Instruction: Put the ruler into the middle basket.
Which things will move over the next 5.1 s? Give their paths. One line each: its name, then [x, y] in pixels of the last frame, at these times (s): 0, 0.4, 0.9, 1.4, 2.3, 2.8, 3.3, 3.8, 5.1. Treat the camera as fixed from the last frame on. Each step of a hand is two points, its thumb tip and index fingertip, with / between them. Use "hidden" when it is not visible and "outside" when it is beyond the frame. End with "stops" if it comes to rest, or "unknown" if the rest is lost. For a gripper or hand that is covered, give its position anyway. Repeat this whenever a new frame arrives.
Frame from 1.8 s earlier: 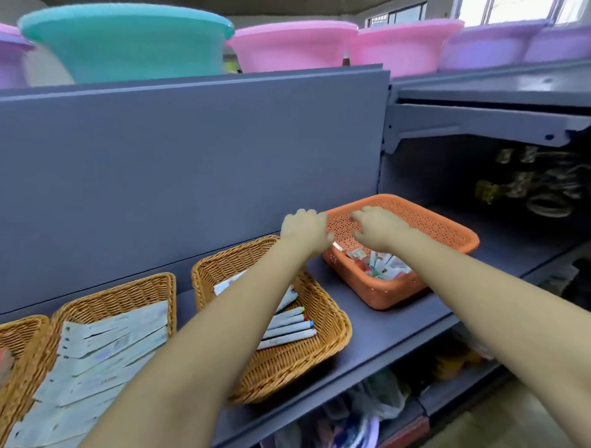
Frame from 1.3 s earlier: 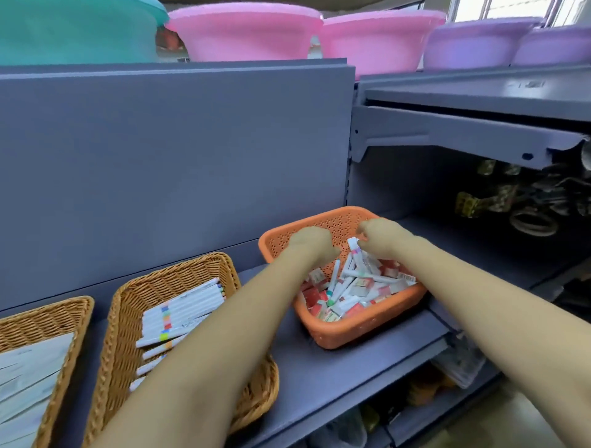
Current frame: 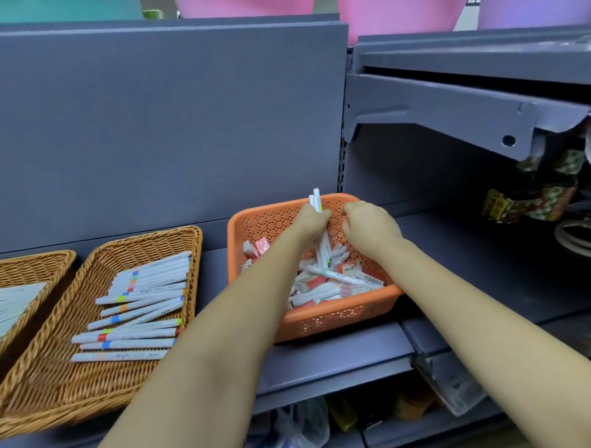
bunch of white markers: [319, 217] [316, 219] [266, 181] [123, 205] [93, 272] [95, 268] [93, 265] [92, 268] [100, 267]
left hand: [324, 214]/[326, 218] [329, 221]/[324, 224] [280, 179]/[272, 187] [129, 217]/[116, 219] [91, 279]/[84, 274] [96, 278]/[80, 272] [91, 277]/[83, 270] [96, 278]/[85, 272] [106, 280]/[89, 275]
right hand: [350, 214]/[349, 215] [348, 216]/[346, 216] [314, 212]/[317, 221] [182, 219]/[191, 219] [108, 274]/[120, 276] [111, 265]/[116, 261] [121, 303]/[128, 298] [57, 281]/[51, 274] [101, 260]/[100, 259]

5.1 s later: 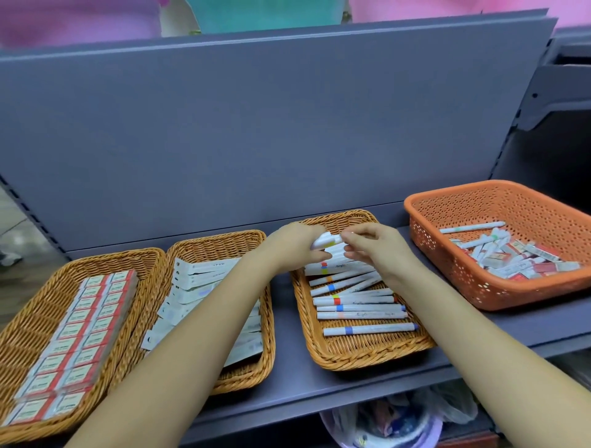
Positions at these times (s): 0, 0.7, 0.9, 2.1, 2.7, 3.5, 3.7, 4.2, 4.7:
bunch of white markers: [325, 240] [331, 227] [326, 232] [326, 238] [316, 231] [315, 234] [315, 230] [325, 228] [330, 231]
white marker with yellow band: hidden [363, 213] [379, 209] [367, 329] stops
white marker with black band: hidden hidden hidden hidden [344, 225] [374, 224] [352, 291] [357, 319] [361, 321]
left hand: [329, 252]/[317, 247] [341, 239]/[329, 234] [334, 245]/[325, 240] [332, 248]/[325, 246] [322, 239]/[319, 242] [322, 242]/[317, 242] [319, 238]/[314, 241] [329, 235]/[322, 238] [335, 237]/[326, 243]
right hand: [342, 233]/[340, 232] [357, 218]/[350, 220] [384, 206]/[381, 207] [344, 246]/[342, 231] [359, 220]/[355, 218] [367, 226]/[365, 224] [351, 288]/[344, 283] [352, 302]/[347, 301] [340, 224]/[340, 223]

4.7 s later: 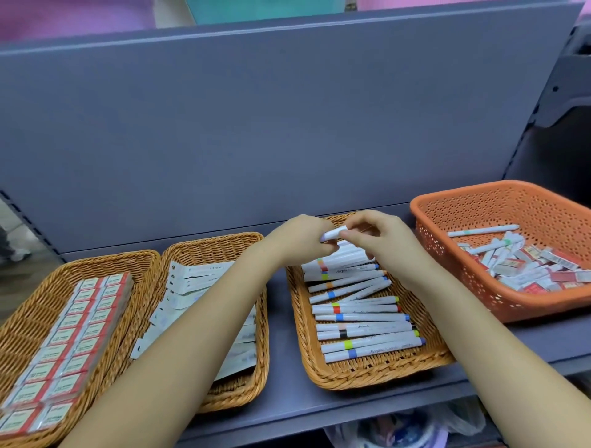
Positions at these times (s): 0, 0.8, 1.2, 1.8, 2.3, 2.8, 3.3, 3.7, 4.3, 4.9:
white marker with lavender band: hidden [365, 208] [351, 355] [377, 352] stops
white marker with pink band: hidden hidden [323, 241] [346, 240] [358, 230] [374, 213] [344, 324] [338, 329] [388, 319] [388, 319]
left hand: [335, 242]/[326, 248] [334, 248]/[326, 249] [331, 248]/[320, 252] [349, 246]/[336, 254] [344, 241]/[331, 246] [341, 243]/[335, 246] [330, 254]/[326, 258] [340, 258]/[334, 259] [421, 214]/[406, 206] [455, 241]/[446, 238]
right hand: [340, 229]/[340, 228] [377, 199]/[375, 194] [348, 354]/[340, 350] [353, 236]/[352, 232] [379, 220]/[375, 219] [378, 209]/[376, 202] [341, 317]/[333, 307] [344, 317]/[344, 313] [448, 224]/[441, 217] [487, 240]/[479, 243]

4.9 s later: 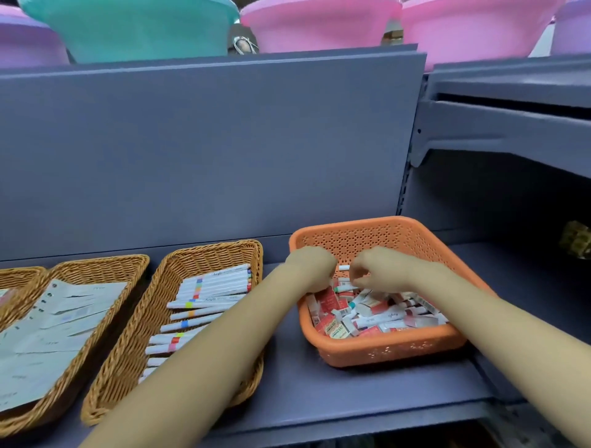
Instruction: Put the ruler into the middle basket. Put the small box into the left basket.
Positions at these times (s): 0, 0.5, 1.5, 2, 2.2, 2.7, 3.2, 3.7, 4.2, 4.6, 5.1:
small red and white eraser box: hidden [334, 259] [124, 287] outside outside outside outside outside outside stops
small red and white eraser box: hidden hidden [167, 282] outside outside outside outside outside outside outside outside
left hand: [327, 276]/[325, 272] [334, 261]/[329, 260] [105, 281]/[134, 294] outside outside outside outside outside outside outside [107, 316]/[118, 293]
right hand: [353, 277]/[352, 279] [366, 296]/[364, 285] [179, 294]/[154, 274] outside outside outside outside outside outside outside [136, 317]/[156, 290]

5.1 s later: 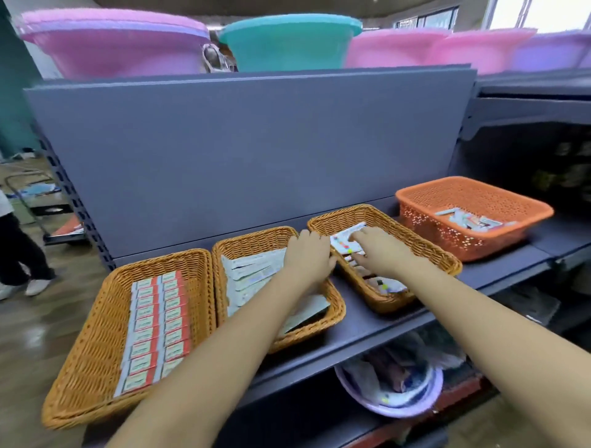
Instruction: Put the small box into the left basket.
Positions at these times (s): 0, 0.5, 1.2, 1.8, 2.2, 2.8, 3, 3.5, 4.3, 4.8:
small red and white eraser box: hidden hidden hidden hidden hidden [444, 186] [431, 192] [359, 224] [216, 242] [154, 270]
small red and white eraser box: hidden hidden hidden hidden [468, 192] [507, 166] [500, 174] [435, 205] [251, 236] [175, 253]
left hand: [334, 252]/[322, 241] [416, 196]/[402, 191] [427, 219]/[422, 222] [425, 228]/[418, 228] [433, 226]/[427, 224] [449, 195]/[443, 181] [435, 191]/[428, 192] [348, 210]/[365, 227] [229, 243]/[216, 245] [157, 275]/[156, 263]
right hand: [352, 250]/[348, 235] [435, 207]/[433, 196] [460, 208]/[450, 205] [433, 225]/[450, 220] [449, 209]/[451, 199] [467, 179]/[465, 167] [457, 193]/[459, 174] [392, 221]/[389, 202] [242, 246]/[237, 234] [174, 262]/[174, 251]

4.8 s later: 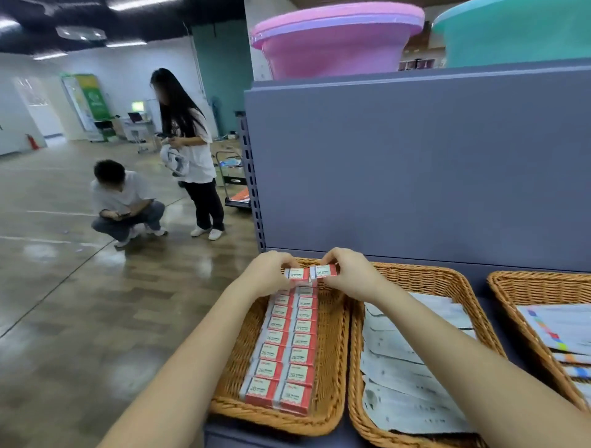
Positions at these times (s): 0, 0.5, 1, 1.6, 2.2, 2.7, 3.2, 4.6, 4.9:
small red and white eraser box: [323, 271] [302, 276] [301, 277] [310, 281] [319, 284] hidden hidden hidden hidden
left hand: [298, 281]/[299, 267] [290, 277]/[294, 267] [293, 280]/[294, 273] [363, 266]/[362, 256] outside outside outside outside outside
right hand: [317, 275]/[319, 262] [302, 278]/[307, 268] [303, 278]/[307, 267] [376, 272]/[381, 260] outside outside outside outside outside

